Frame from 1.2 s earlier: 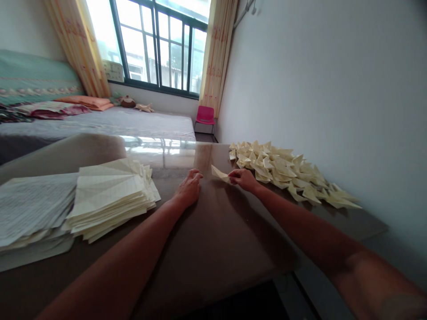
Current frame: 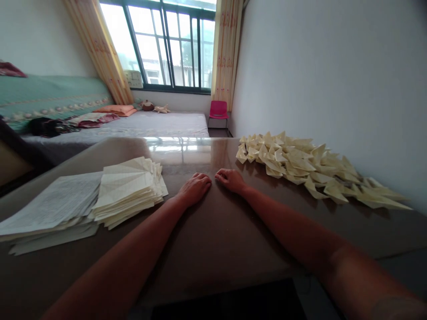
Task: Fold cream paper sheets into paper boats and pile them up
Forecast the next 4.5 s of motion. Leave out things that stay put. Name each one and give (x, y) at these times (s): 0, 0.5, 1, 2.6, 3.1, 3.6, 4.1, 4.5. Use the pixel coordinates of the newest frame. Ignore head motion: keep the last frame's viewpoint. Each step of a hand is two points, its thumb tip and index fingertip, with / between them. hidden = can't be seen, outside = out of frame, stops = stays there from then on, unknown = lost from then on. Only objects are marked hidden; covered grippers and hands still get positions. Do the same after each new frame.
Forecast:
cream paper sheet: (125, 183) (125, 183) (133, 177) (211, 179) (213, 174) (211, 180) stops
left hand: (211, 184)/(214, 184) (203, 187)/(206, 183) (144, 194)/(139, 181) (207, 199)/(211, 190) (204, 179)/(199, 165) (203, 181)/(206, 178) (204, 182)/(206, 179) (215, 192)/(219, 185)

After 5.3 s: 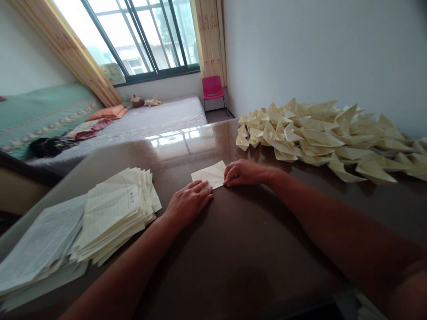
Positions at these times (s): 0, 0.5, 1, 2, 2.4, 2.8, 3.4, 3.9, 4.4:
cream paper sheet: (209, 176) (208, 176) (209, 180) (214, 183) stops
left hand: (211, 197)/(214, 191) (204, 193)/(207, 189) (205, 193)/(209, 188) (203, 205)/(209, 201) (202, 205)/(207, 198) (206, 200)/(210, 183) (215, 213)/(217, 189) stops
right hand: (228, 186)/(225, 187) (225, 183)/(222, 182) (219, 194)/(221, 192) (221, 178)/(228, 183) (218, 175)/(226, 178) (217, 177)/(225, 178) (217, 175)/(224, 176) (218, 173)/(217, 166) (226, 193)/(219, 185)

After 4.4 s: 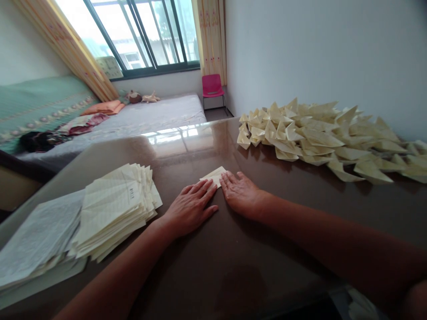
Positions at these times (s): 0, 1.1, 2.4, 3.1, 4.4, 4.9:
left hand: (217, 208)/(219, 186) (209, 199)/(213, 196) (211, 196)/(213, 194) (199, 201)/(211, 199) (206, 201)/(213, 196) (210, 203)/(219, 193)
right hand: (227, 190)/(220, 182) (223, 174)/(221, 158) (223, 204)/(218, 191) (221, 187)/(230, 191) (221, 185)/(227, 186) (220, 184)/(225, 181)

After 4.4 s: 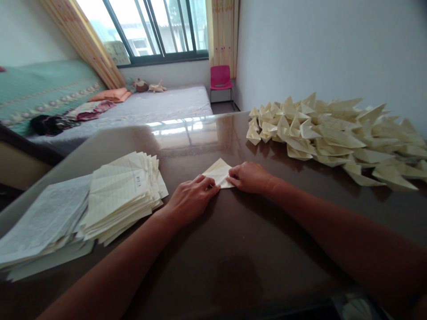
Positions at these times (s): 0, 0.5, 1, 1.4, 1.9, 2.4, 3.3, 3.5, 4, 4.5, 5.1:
left hand: (212, 194)/(220, 190) (217, 196)/(226, 187) (216, 196)/(226, 188) (217, 196)/(228, 189) (213, 191)/(221, 183) (207, 185)/(212, 176) (216, 189)/(208, 195) (216, 188)/(208, 194) (213, 186)/(207, 191) (214, 187)/(215, 183) (222, 211)/(221, 189)
right hand: (228, 179)/(234, 181) (228, 178)/(232, 176) (237, 184)/(237, 183) (237, 190)/(232, 192) (234, 187)/(232, 188) (233, 172)/(230, 173) (230, 190)/(224, 191) (230, 189)/(225, 191) (228, 190)/(223, 190) (229, 197)/(222, 195) (234, 197)/(224, 197)

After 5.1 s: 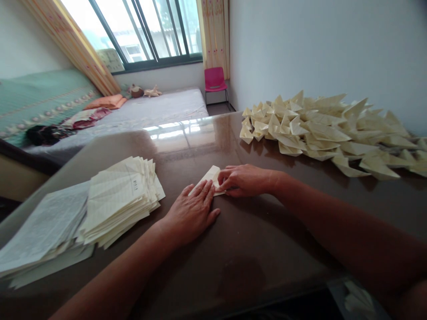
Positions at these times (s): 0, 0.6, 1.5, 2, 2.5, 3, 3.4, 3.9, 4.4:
cream paper sheet: (212, 180) (212, 181) (213, 182) (214, 182) (206, 165) (209, 174) (225, 195) (215, 186) (214, 185)
left hand: (218, 209)/(217, 188) (213, 192)/(215, 190) (212, 197)/(215, 189) (213, 197)/(216, 189) (208, 184)/(194, 155) (194, 174)/(194, 156) (216, 200)/(223, 187) (215, 200)/(215, 178) (213, 196)/(215, 178)
right hand: (228, 195)/(219, 196) (219, 194)/(219, 191) (230, 191)/(224, 197) (219, 179)/(214, 159) (216, 174)/(214, 166) (218, 177)/(214, 175) (224, 185)/(216, 180) (220, 187)/(212, 178) (225, 194)/(210, 178)

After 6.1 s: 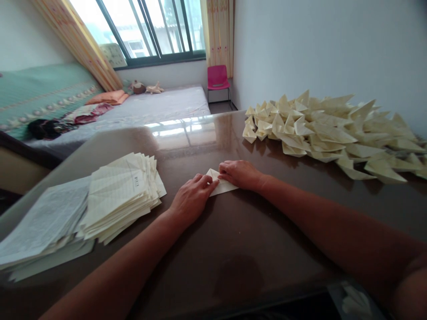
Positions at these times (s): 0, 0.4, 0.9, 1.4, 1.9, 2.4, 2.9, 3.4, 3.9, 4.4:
cream paper sheet: (218, 183) (217, 183) (218, 181) (218, 183) (217, 183) (215, 185) (216, 186) (215, 181) (216, 179) (220, 159)
left hand: (209, 191)/(220, 184) (210, 193)/(220, 185) (209, 193)/(217, 185) (201, 192)/(208, 184) (205, 190)/(206, 187) (207, 184)/(206, 182) (207, 184)/(207, 182) (207, 184)/(207, 181) (207, 184)/(209, 177) (205, 181)/(207, 170)
right hand: (219, 176)/(223, 175) (220, 175)/(223, 174) (228, 189)/(224, 191) (234, 192)/(233, 194) (230, 189)/(228, 188) (221, 179)/(224, 174) (222, 183)/(226, 180) (223, 173)/(224, 170) (220, 175)/(221, 165) (225, 162)/(221, 158)

